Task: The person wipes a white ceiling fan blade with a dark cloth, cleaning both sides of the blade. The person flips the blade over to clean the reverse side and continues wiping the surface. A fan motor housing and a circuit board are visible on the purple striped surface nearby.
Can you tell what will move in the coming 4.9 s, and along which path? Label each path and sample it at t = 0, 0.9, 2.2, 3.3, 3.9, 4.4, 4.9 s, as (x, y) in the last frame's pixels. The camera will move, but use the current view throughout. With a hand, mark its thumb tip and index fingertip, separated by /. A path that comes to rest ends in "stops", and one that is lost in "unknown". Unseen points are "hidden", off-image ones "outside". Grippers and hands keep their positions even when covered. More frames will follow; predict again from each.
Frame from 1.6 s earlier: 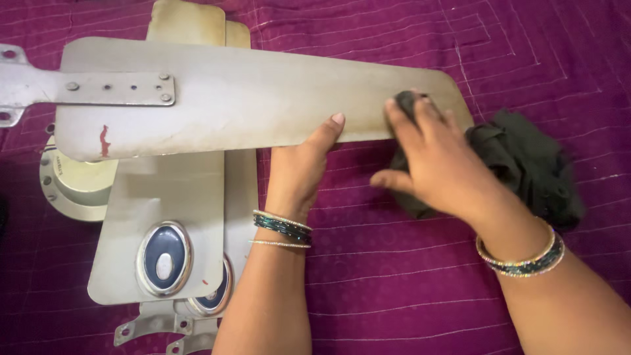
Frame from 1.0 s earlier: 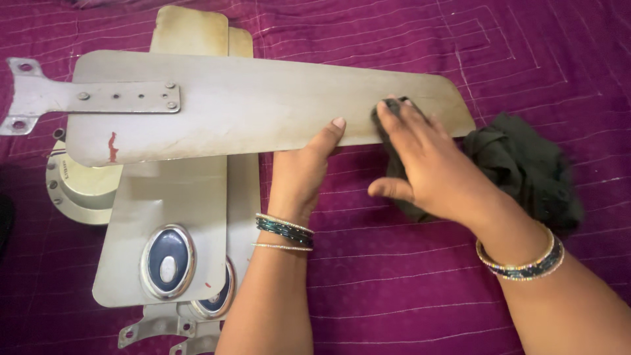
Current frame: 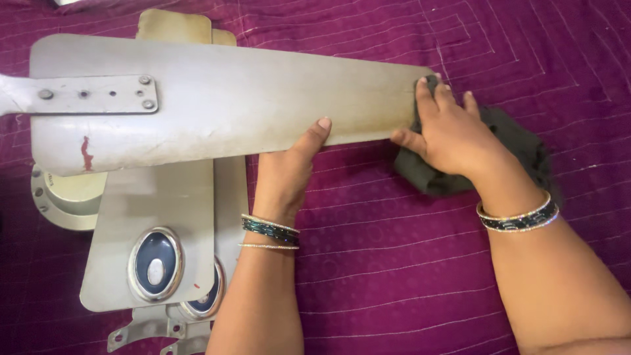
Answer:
white fan blade without emblem: (246, 103) (250, 107) (299, 103) (278, 92) (285, 91) (289, 85) (291, 85)
dark green cloth: (488, 148) (475, 160) (486, 156) (468, 154) (474, 152) (475, 151) (461, 143)
left hand: (325, 122)/(317, 108) (327, 122)/(320, 110) (287, 106)/(298, 96) (309, 127)/(305, 111) (314, 129)/(311, 116) (323, 136)/(320, 126) (334, 146)/(331, 141)
right hand: (389, 136)/(425, 78) (363, 187)/(369, 98) (404, 120)/(401, 78) (371, 151)/(374, 85) (383, 137)/(392, 74) (379, 139)/(395, 62) (456, 54)/(475, 18)

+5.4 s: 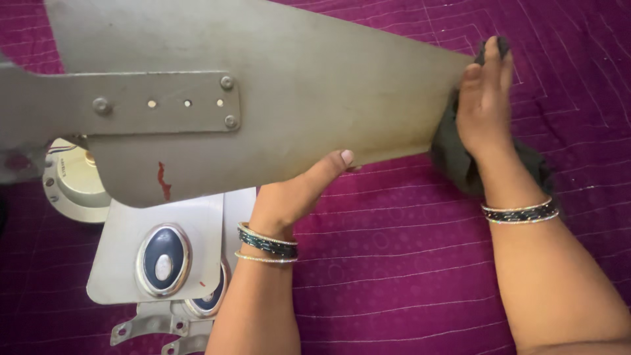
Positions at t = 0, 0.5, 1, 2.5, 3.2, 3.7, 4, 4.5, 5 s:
white fan blade without emblem: (301, 94) (305, 93) (304, 93) (285, 102) (343, 89) (405, 88) (422, 91) (399, 85) (430, 101)
dark green cloth: (465, 158) (495, 167) (482, 165) (457, 177) (455, 153) (515, 150) (518, 144) (497, 157) (497, 158)
left hand: (345, 156)/(344, 152) (342, 150)/(339, 142) (340, 146)/(336, 132) (330, 136)/(328, 122) (354, 137)/(327, 86) (293, 111)/(253, 87) (277, 110)/(271, 97) (268, 124)/(279, 116) (278, 117)/(291, 113)
right hand: (469, 67)/(495, 34) (405, 128)/(430, 52) (368, 190)/(368, 94) (411, 125)/(463, 85) (480, 98)/(466, 77) (560, 77)/(558, 80) (572, 69)/(571, 50) (395, 145)/(390, 115) (395, 135)/(387, 114)

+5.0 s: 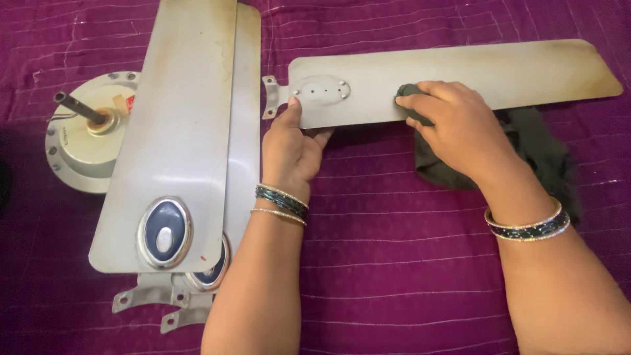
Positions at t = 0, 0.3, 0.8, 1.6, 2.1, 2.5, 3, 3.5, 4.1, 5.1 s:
white fan blade without emblem: (449, 81) (457, 83) (474, 91) (538, 97) (538, 97) (538, 97) (538, 97) (538, 97) (538, 97) hidden
white fan blade with blue emblem: (181, 123) (181, 123) (181, 123) (186, 38) (464, 31) (511, 45) (504, 49) (615, 83) stops
white fan blade with blue emblem: (243, 140) (243, 140) (243, 140) (243, 140) (243, 140) (243, 140) (243, 140) (243, 133) (439, 60) (539, 14)
dark green cloth: (513, 146) (509, 145) (472, 158) (485, 166) (460, 160) (459, 145) (449, 144) (436, 167) (480, 184) (470, 145)
left hand: (292, 100)/(305, 97) (287, 95)/(294, 99) (126, 192)/(68, 186) (21, 190)/(64, 195) (207, 64)/(230, 76) (216, 135)/(182, 120) (227, 152)/(182, 144) (218, 153)/(175, 146) (257, 117)/(248, 113) (316, 85)/(329, 74)
right hand: (409, 121)/(402, 100) (412, 120)/(403, 99) (412, 124)/(402, 107) (370, 145)/(347, 131) (460, 80)/(455, 86) (488, 73)/(481, 65) (455, 80)/(452, 73) (419, 109)/(406, 111) (387, 156)/(364, 147) (493, 67)/(489, 64)

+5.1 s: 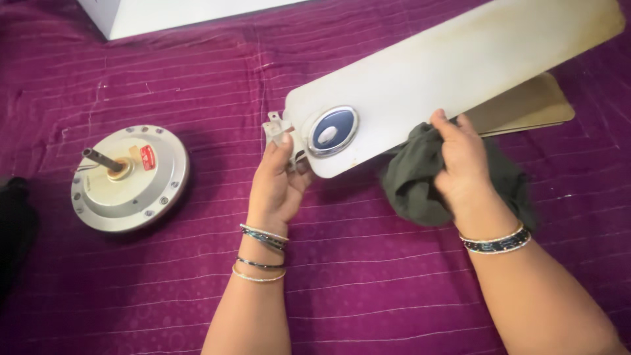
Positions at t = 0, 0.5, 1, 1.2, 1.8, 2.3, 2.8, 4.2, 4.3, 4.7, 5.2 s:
white fan blade with blue emblem: (449, 79) (436, 100) (407, 114) (404, 117) (398, 115) (386, 118) (390, 124) (396, 121) (397, 122) (392, 123) (389, 125)
dark green cloth: (429, 179) (424, 183) (395, 209) (440, 162) (397, 180) (381, 186) (386, 183) (447, 153) (429, 173) (463, 149) (450, 152)
left hand: (282, 137)/(297, 125) (285, 133)/(285, 121) (287, 136)/(289, 123) (296, 136)/(303, 120) (326, 152)/(310, 121) (319, 147)/(304, 123) (311, 144)/(303, 125) (315, 143)/(300, 124) (316, 143)/(302, 123) (316, 145)/(300, 124) (318, 145)/(304, 127)
right hand: (438, 112)/(436, 109) (436, 123)/(435, 127) (389, 156)/(374, 160) (478, 96)/(469, 93) (373, 137)/(382, 103) (370, 136)/(364, 108) (371, 139)/(365, 111) (439, 96)/(459, 70) (406, 116)/(415, 83) (462, 92)/(481, 63) (438, 100)/(448, 67)

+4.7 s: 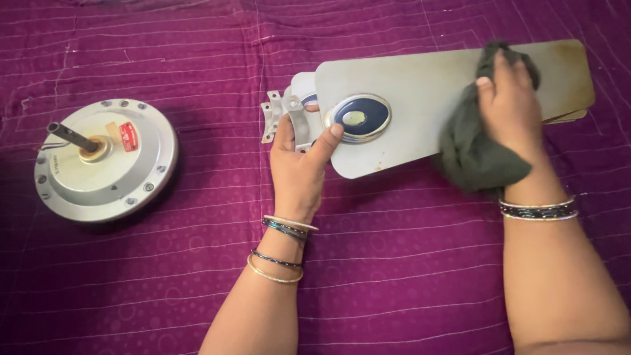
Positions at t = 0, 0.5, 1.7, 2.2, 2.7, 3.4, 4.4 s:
white fan blade with blue emblem: (456, 102) (453, 103) (437, 105) (422, 107) (448, 101) (457, 105) (448, 97)
dark green cloth: (475, 138) (464, 141) (433, 180) (416, 196) (460, 189) (501, 186) (444, 177)
left hand: (338, 127)/(317, 102) (340, 126)/(322, 106) (278, 123)/(322, 102) (267, 121)/(318, 101) (328, 125)/(311, 103) (322, 133)/(310, 106) (323, 140)/(332, 101)
right hand: (481, 78)/(502, 49) (457, 85)/(469, 51) (353, 127)/(342, 92) (333, 185)/(313, 164) (365, 187)/(351, 161) (405, 161)/(393, 142) (456, 111)/(458, 88)

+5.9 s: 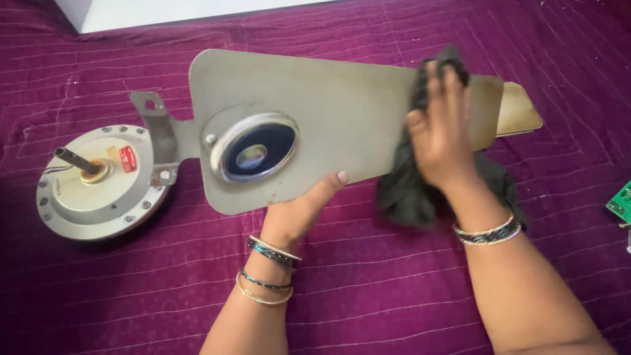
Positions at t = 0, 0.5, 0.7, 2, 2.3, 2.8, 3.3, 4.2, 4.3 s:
white fan blade with blue emblem: (355, 121) (347, 125) (342, 129) (342, 138) (337, 135) (317, 139) (324, 138) (338, 129) (342, 129)
dark green cloth: (419, 177) (449, 161) (418, 193) (404, 196) (387, 197) (308, 200) (333, 219) (423, 194) (423, 194)
left hand: (340, 176)/(329, 155) (318, 168)/(306, 146) (311, 166)/(302, 146) (251, 150)/(242, 135) (232, 144)/(250, 130) (225, 145)/(249, 128) (238, 145)/(251, 132) (235, 143)/(244, 132) (234, 143)/(245, 133)
right hand: (409, 114)/(434, 68) (440, 97)/(465, 74) (383, 141)/(394, 101) (367, 177)/(377, 123) (341, 168)/(338, 129) (234, 145)/(211, 114) (275, 177)/(259, 133) (421, 140)/(447, 117) (427, 138)/(454, 117)

